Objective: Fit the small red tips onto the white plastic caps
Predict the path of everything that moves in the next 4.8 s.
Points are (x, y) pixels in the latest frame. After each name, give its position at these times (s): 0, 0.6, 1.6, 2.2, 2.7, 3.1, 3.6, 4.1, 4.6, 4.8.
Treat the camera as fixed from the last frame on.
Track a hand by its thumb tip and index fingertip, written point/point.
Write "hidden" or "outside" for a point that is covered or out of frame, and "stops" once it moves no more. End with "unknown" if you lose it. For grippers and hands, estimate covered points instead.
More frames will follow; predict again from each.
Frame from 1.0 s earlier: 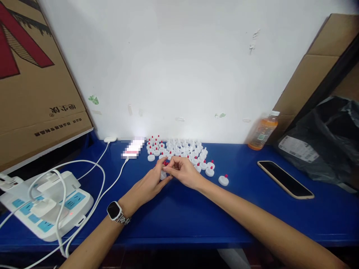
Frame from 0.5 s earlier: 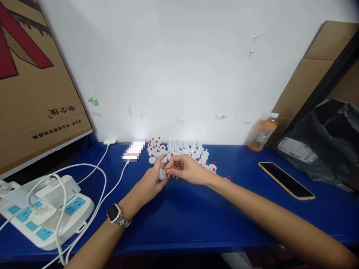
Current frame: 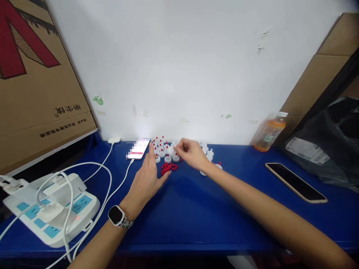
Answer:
white plastic cap: hidden hidden (172, 165) (170, 168) (174, 170) (174, 171) (174, 172) (174, 149) (167, 146) (167, 149)
small red tip: (175, 147) (166, 142) hidden hidden hidden hidden hidden hidden hidden hidden
left hand: (169, 169)/(156, 145) (167, 171)/(163, 163) (176, 170)/(175, 165) (175, 171)/(174, 166) (178, 174)/(179, 166) (178, 176)/(178, 169) (178, 176)/(178, 170) (169, 167)/(166, 158) (167, 166)/(167, 165) (167, 166)/(167, 166)
right hand: (174, 148)/(177, 152) (168, 140)/(166, 140) (179, 156)/(176, 159) (183, 157)/(182, 159) (180, 163)/(178, 164) (180, 164)/(183, 164) (177, 168)/(182, 169) (176, 147)/(176, 148) (167, 141)/(165, 142) (169, 146)/(167, 147)

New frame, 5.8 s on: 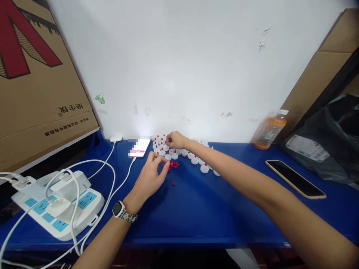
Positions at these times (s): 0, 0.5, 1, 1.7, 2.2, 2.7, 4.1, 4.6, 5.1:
white plastic cap: hidden hidden hidden hidden hidden hidden hidden (169, 154) (167, 166)
left hand: (169, 162)/(169, 164) (176, 186)/(168, 181) (175, 171)/(173, 175) (176, 166)/(176, 159) (170, 165)/(170, 162) (176, 168)/(176, 167) (168, 162)/(166, 158) (172, 164)/(169, 151) (172, 168)/(171, 165)
right hand: (170, 144)/(168, 145) (168, 145)/(167, 143) (181, 143)/(182, 143) (176, 155)/(176, 160) (174, 167)/(175, 169) (175, 157)/(178, 158) (175, 137)/(175, 137) (173, 148)/(172, 151) (181, 166)/(177, 167)

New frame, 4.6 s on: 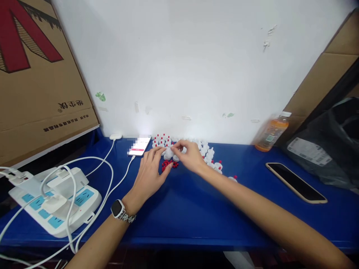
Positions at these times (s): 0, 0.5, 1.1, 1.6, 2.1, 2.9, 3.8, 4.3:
white plastic cap: (168, 153) (167, 166) (165, 166) (171, 167) (172, 168) (176, 139) hidden hidden
left hand: (171, 164)/(169, 151) (171, 168)/(170, 164) (168, 168)/(169, 166) (174, 170)/(175, 159) (176, 172)/(175, 157) (171, 166)/(168, 147) (171, 165)/(171, 158) (177, 170)/(178, 164)
right hand: (173, 147)/(172, 150) (180, 166)/(177, 166) (178, 167)/(176, 167) (176, 162)/(176, 162) (173, 164)/(178, 165) (178, 134)/(176, 135) (175, 132)/(176, 133) (186, 157)/(185, 157)

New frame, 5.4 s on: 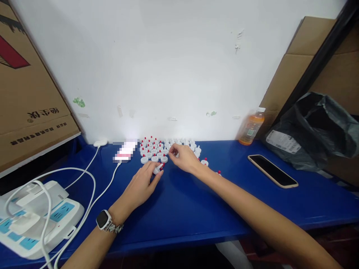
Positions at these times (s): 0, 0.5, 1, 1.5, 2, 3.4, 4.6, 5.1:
white plastic cap: (157, 170) (158, 171) (157, 153) (159, 144) hidden hidden hidden hidden
white plastic cap: hidden hidden hidden hidden hidden (148, 171) (150, 174) (156, 170)
small red tip: hidden (162, 160) (159, 146) (159, 139) hidden hidden hidden hidden
left hand: (163, 172)/(163, 168) (163, 174)/(165, 165) (158, 165)/(148, 147) (154, 165)/(155, 164) (155, 165)/(155, 164) (157, 171)/(152, 175) (159, 175)/(153, 179) (163, 170)/(157, 175)
right hand: (170, 154)/(169, 155) (160, 163)/(164, 164) (157, 145)/(163, 148) (161, 139)/(160, 140) (165, 151)/(165, 150) (161, 138)/(162, 139) (168, 167)/(167, 169) (159, 159)/(160, 160)

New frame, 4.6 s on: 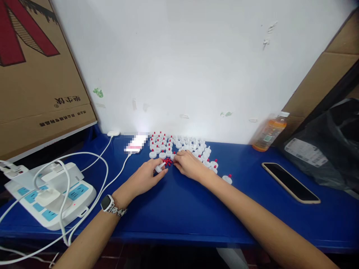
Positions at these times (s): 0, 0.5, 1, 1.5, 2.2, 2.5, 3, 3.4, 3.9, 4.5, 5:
white plastic cap: (159, 168) (165, 165) (167, 167) (168, 167) (170, 174) (167, 169) (167, 172) (169, 173) (165, 167) (172, 174) (172, 170)
left hand: (168, 170)/(162, 173) (173, 166)/(166, 170) (175, 168)/(168, 171) (175, 168)/(172, 166) (177, 176)/(172, 153) (175, 171)/(170, 151) (174, 170)/(177, 155) (177, 171)/(174, 150) (172, 164)/(169, 147) (177, 171)/(177, 172) (180, 172)/(174, 172)
right hand: (176, 163)/(176, 166) (170, 154)/(170, 155) (170, 155)/(177, 161) (169, 157)/(176, 161) (170, 168)/(177, 172) (171, 165)/(170, 168) (174, 164)/(178, 171) (173, 163)/(181, 172) (171, 162)/(172, 171) (173, 160)/(178, 173) (175, 158)/(176, 171)

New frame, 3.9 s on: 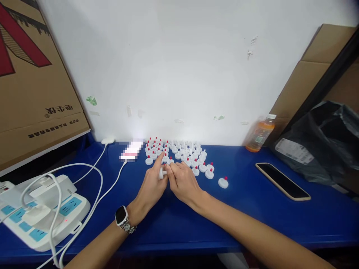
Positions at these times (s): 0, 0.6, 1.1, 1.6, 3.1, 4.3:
white plastic cap: (162, 173) (170, 181) (169, 176) (171, 184) hidden hidden
left hand: (168, 170)/(166, 153) (174, 177)/(174, 178) (177, 178)/(171, 178) (175, 183)/(171, 189) (167, 171)/(158, 178) (166, 170)/(162, 174)
right hand: (167, 168)/(169, 178) (169, 166)/(175, 179) (171, 164)/(173, 177) (167, 173)/(173, 183) (175, 150)/(175, 148) (171, 167)/(170, 168)

